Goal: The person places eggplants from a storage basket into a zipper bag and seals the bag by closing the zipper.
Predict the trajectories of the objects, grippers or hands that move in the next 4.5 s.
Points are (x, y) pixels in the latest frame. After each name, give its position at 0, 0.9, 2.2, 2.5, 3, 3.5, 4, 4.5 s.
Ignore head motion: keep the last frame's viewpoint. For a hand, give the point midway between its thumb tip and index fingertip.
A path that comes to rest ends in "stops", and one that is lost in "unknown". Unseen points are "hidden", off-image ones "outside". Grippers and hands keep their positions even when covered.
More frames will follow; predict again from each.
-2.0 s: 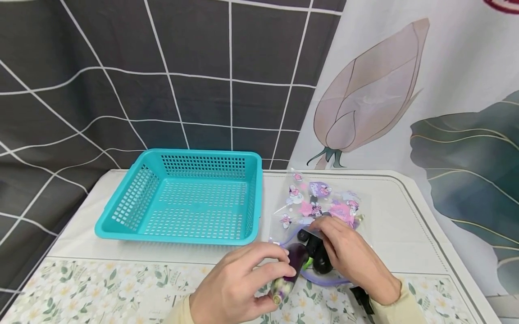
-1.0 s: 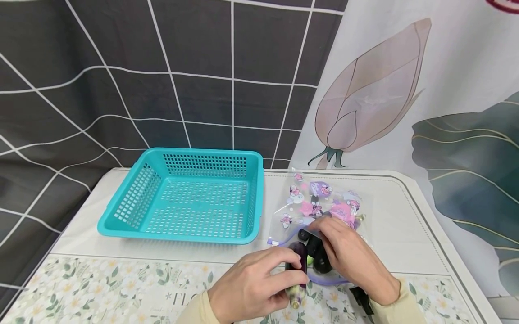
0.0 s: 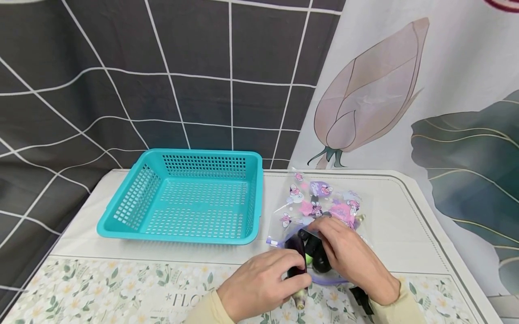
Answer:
purple eggplant: (297, 261) (297, 253) (299, 240) (298, 238) (298, 236) (299, 235) (299, 228) (299, 223)
left hand: (309, 280) (309, 267) (306, 257) (310, 259) (312, 261) (313, 262) (309, 257) (307, 256)

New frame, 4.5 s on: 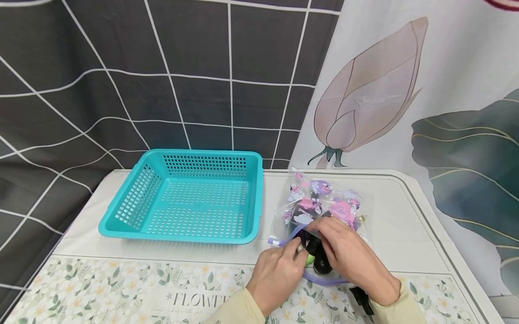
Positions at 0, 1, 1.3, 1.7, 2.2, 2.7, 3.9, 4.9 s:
purple eggplant: (299, 222) (300, 217) (300, 215) (301, 213) (300, 211) (300, 211) (300, 211) hidden
left hand: (307, 256) (299, 246) (299, 246) (300, 245) (300, 250) (298, 249) (276, 242) (284, 249)
right hand: (318, 235) (318, 235) (318, 235) (318, 235) (318, 235) (318, 234) (323, 230) (291, 250)

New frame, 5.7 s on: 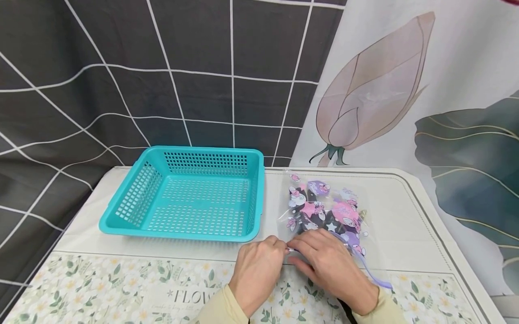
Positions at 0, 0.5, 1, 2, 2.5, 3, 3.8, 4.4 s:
right hand: (290, 254) (294, 252) (296, 252) (299, 249) (301, 248) (302, 247) stops

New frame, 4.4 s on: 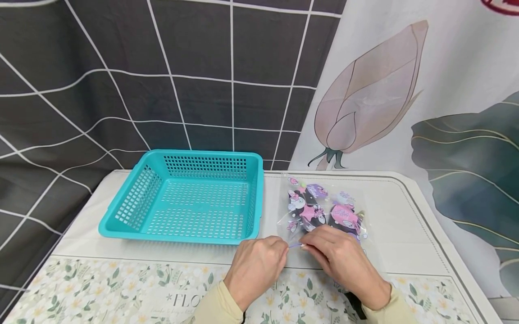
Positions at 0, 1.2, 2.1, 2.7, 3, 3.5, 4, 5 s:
right hand: (305, 247) (308, 245) (310, 243) (312, 243) (313, 242) (316, 241) stops

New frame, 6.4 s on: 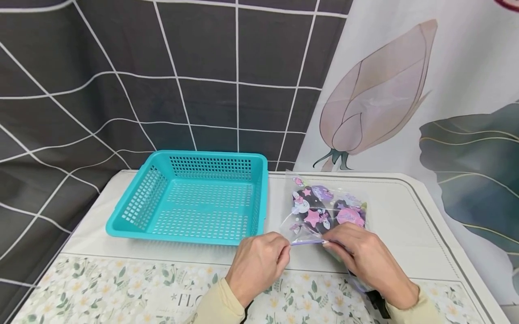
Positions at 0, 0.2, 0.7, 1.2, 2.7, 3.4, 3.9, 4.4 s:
right hand: (328, 244) (329, 244) (331, 243) (334, 242) (341, 240) (346, 238) (347, 237) (351, 237)

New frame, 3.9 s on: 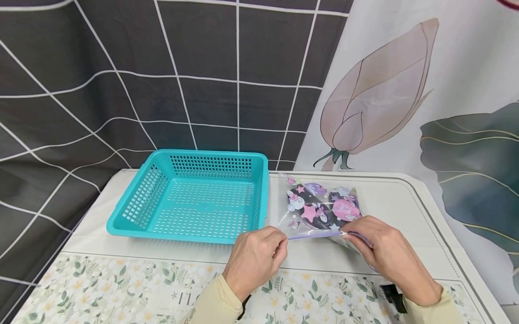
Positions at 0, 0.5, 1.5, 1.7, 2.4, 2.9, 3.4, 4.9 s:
right hand: (348, 236) (351, 236) (355, 235) (356, 235) (358, 234) (359, 233) (360, 233) (368, 232)

